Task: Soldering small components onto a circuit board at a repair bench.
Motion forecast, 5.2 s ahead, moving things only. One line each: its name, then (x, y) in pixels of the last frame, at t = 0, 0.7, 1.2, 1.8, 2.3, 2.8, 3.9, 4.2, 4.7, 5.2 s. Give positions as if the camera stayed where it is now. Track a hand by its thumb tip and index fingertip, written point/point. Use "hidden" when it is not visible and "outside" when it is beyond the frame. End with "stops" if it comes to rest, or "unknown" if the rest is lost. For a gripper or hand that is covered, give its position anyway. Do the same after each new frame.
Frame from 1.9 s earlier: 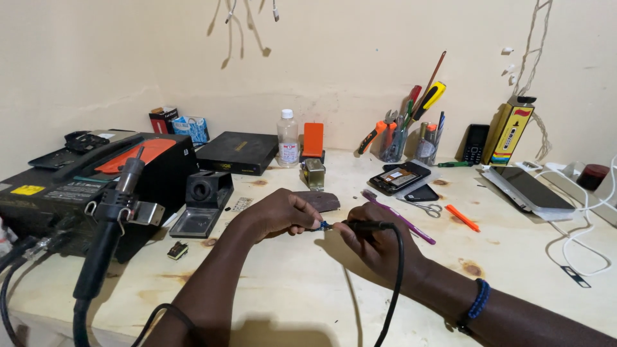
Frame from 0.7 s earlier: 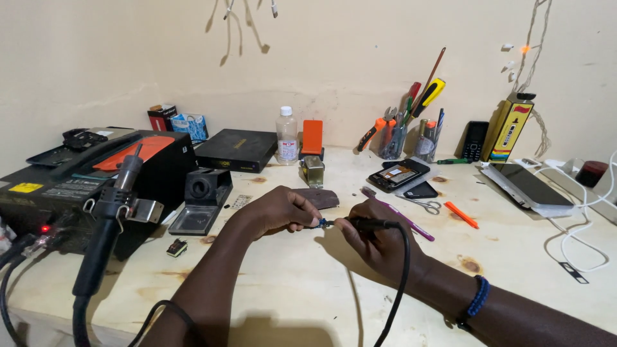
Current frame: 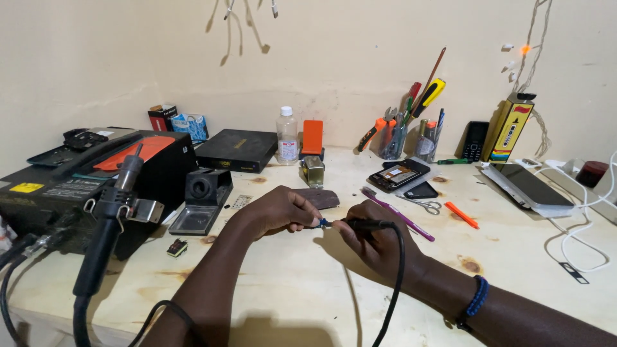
black corded soldering iron: (361, 224) (357, 227) (363, 224) (361, 225) (359, 227) (355, 233) (383, 207) (368, 219) (363, 218) (358, 219)
small blue circuit board: (323, 224) (321, 223) (323, 223) (324, 224) (323, 224) (323, 223) (315, 227) (310, 228) (306, 227) (305, 227)
left hand: (317, 224)/(318, 222) (316, 223)/(319, 221) (317, 224)/(317, 223) (318, 225)/(318, 223) (318, 223)/(319, 222) (318, 224)/(319, 222) (312, 223)/(321, 217) (310, 219)/(321, 212) stops
right hand: (340, 227)/(346, 222) (338, 232)/(345, 228) (344, 225)/(348, 221) (340, 227)/(345, 222) (340, 229)/(343, 222) (335, 235)/(343, 232) (354, 206)/(364, 206) (342, 221)/(352, 223) (332, 220)/(342, 215) (331, 223)/(338, 217)

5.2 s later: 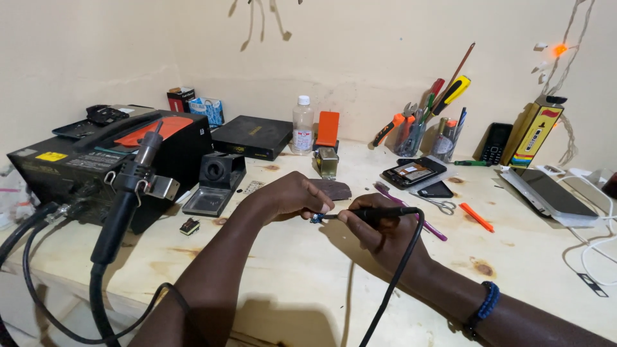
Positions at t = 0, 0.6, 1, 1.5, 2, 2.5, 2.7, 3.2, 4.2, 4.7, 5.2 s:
black corded soldering iron: (371, 213) (367, 214) (365, 219) (367, 218) (365, 218) (367, 220) (378, 212) (397, 184) (397, 186) (398, 187) (411, 185)
small blue circuit board: (316, 218) (316, 219) (315, 219) (315, 218) (315, 219) (316, 218) (323, 211) (367, 191) (368, 194) (368, 196) (347, 205)
left hand: (326, 212)/(332, 202) (328, 209)/(331, 210) (326, 209)/(330, 210) (326, 210)/(329, 210) (326, 210)/(330, 210) (327, 209)/(330, 209) (328, 198)/(331, 198) (362, 189)/(364, 182) (363, 199)/(368, 188) (365, 204)/(370, 192) (343, 208)/(348, 200)
right hand: (344, 215)/(351, 209) (344, 217)/(348, 213) (341, 221)/(345, 215) (343, 219)/(348, 216) (342, 221)/(346, 213) (344, 221)/(347, 216) (357, 208)/(358, 200) (377, 193)/(377, 173) (380, 193)/(378, 176) (379, 194)/(377, 179) (398, 178)/(393, 167)

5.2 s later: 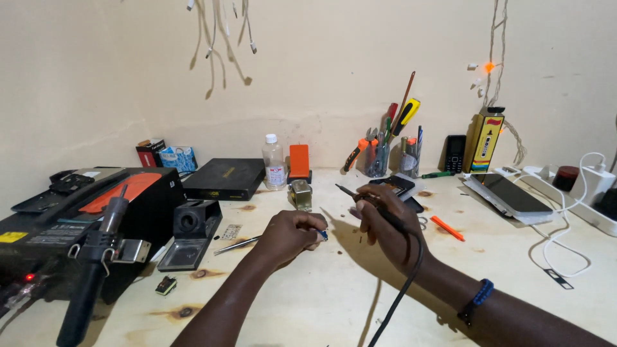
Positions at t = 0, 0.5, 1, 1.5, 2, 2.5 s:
black corded soldering iron: (376, 208) (376, 209) (366, 228) (380, 206) (385, 207) (357, 177)
small blue circuit board: (323, 234) (319, 235) (317, 235) (317, 232) (317, 235) (251, 185)
left hand: (319, 238)/(324, 229) (315, 236)/(319, 228) (313, 239)/(317, 229) (313, 237)/(316, 227) (310, 236)/(314, 227) (250, 192)/(248, 184)
right hand: (363, 204)/(357, 194) (358, 212)/(355, 209) (346, 234)/(346, 223) (373, 208)/(368, 203) (365, 205)/(369, 205) (334, 179)/(342, 175)

